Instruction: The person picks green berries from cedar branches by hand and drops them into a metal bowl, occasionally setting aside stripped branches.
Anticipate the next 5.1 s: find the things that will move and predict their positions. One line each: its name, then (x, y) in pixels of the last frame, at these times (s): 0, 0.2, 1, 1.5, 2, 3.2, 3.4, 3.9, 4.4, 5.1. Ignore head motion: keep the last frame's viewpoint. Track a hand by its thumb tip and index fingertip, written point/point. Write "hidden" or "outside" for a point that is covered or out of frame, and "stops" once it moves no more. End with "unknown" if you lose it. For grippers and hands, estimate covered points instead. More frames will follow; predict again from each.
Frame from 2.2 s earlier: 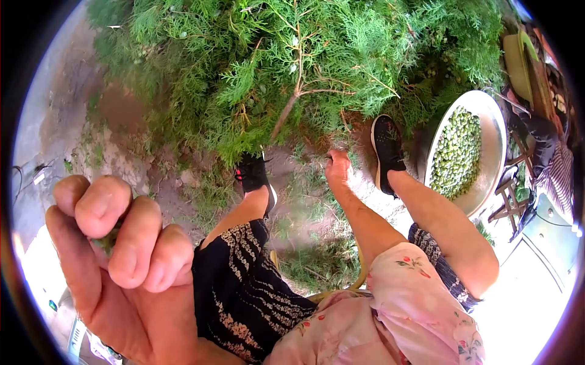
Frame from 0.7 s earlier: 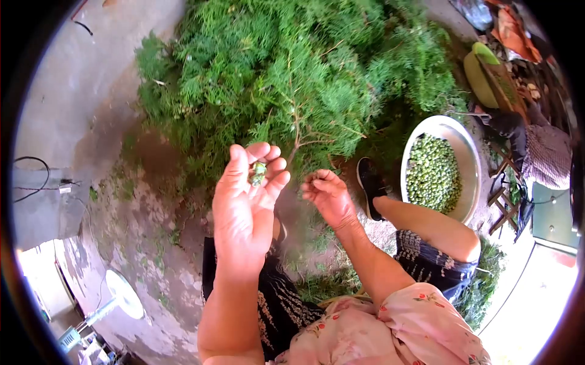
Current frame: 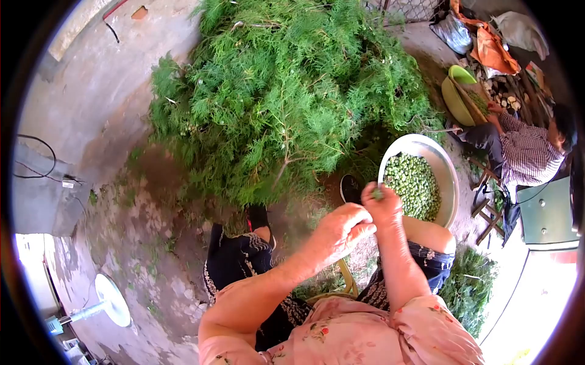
green cedar branch: (292, 132) (292, 132) (282, 117) (315, 92) (461, 177) (425, 226) (419, 222) (406, 222) (393, 220) (389, 241)
left hand: (370, 230)/(367, 221) (364, 234)/(360, 228) (340, 204)/(336, 196) (328, 195)/(324, 189) (361, 246)/(355, 216) (358, 274)/(361, 265) (382, 272)/(373, 258) (359, 264)/(362, 262) (323, 252)/(336, 251) (343, 247)/(337, 234)
right hand: (383, 184)/(379, 183) (424, 182)/(416, 183) (292, 154)/(290, 158) (318, 152)/(310, 155) (360, 240)/(341, 248) (373, 264)/(367, 265) (370, 263)/(365, 268) (359, 267)/(356, 272) (376, 245)/(364, 257) (378, 248)/(373, 259)

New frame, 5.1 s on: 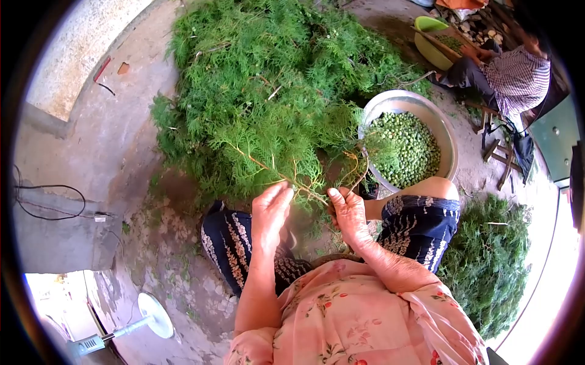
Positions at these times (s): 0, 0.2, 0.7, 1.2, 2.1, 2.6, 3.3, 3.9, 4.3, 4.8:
green cedar branch: (282, 157) (280, 158) (286, 164) (289, 182) (301, 176) (292, 167) (441, 84) hidden hidden hidden
handful of green berries: hidden hidden hidden (254, 210) (225, 202) (210, 197) (210, 202) hidden hidden hidden
left hand: (290, 190)/(288, 183) (290, 192)/(292, 188) (264, 191)/(260, 191) (239, 197)/(246, 200) (282, 188)/(278, 186) (200, 190)/(205, 187) (198, 186)/(204, 184) (367, 130)/(371, 141) (278, 144)/(296, 145) (183, 189)/(195, 180)
right hand: (331, 188)/(331, 201) (330, 188)/(331, 202) (330, 195)/(330, 199) (343, 205)/(338, 182) (349, 204)/(340, 181) (343, 207)/(338, 182) (461, 153)/(467, 142) (481, 184)/(493, 176) (463, 178)/(466, 171) (438, 165)/(439, 156)

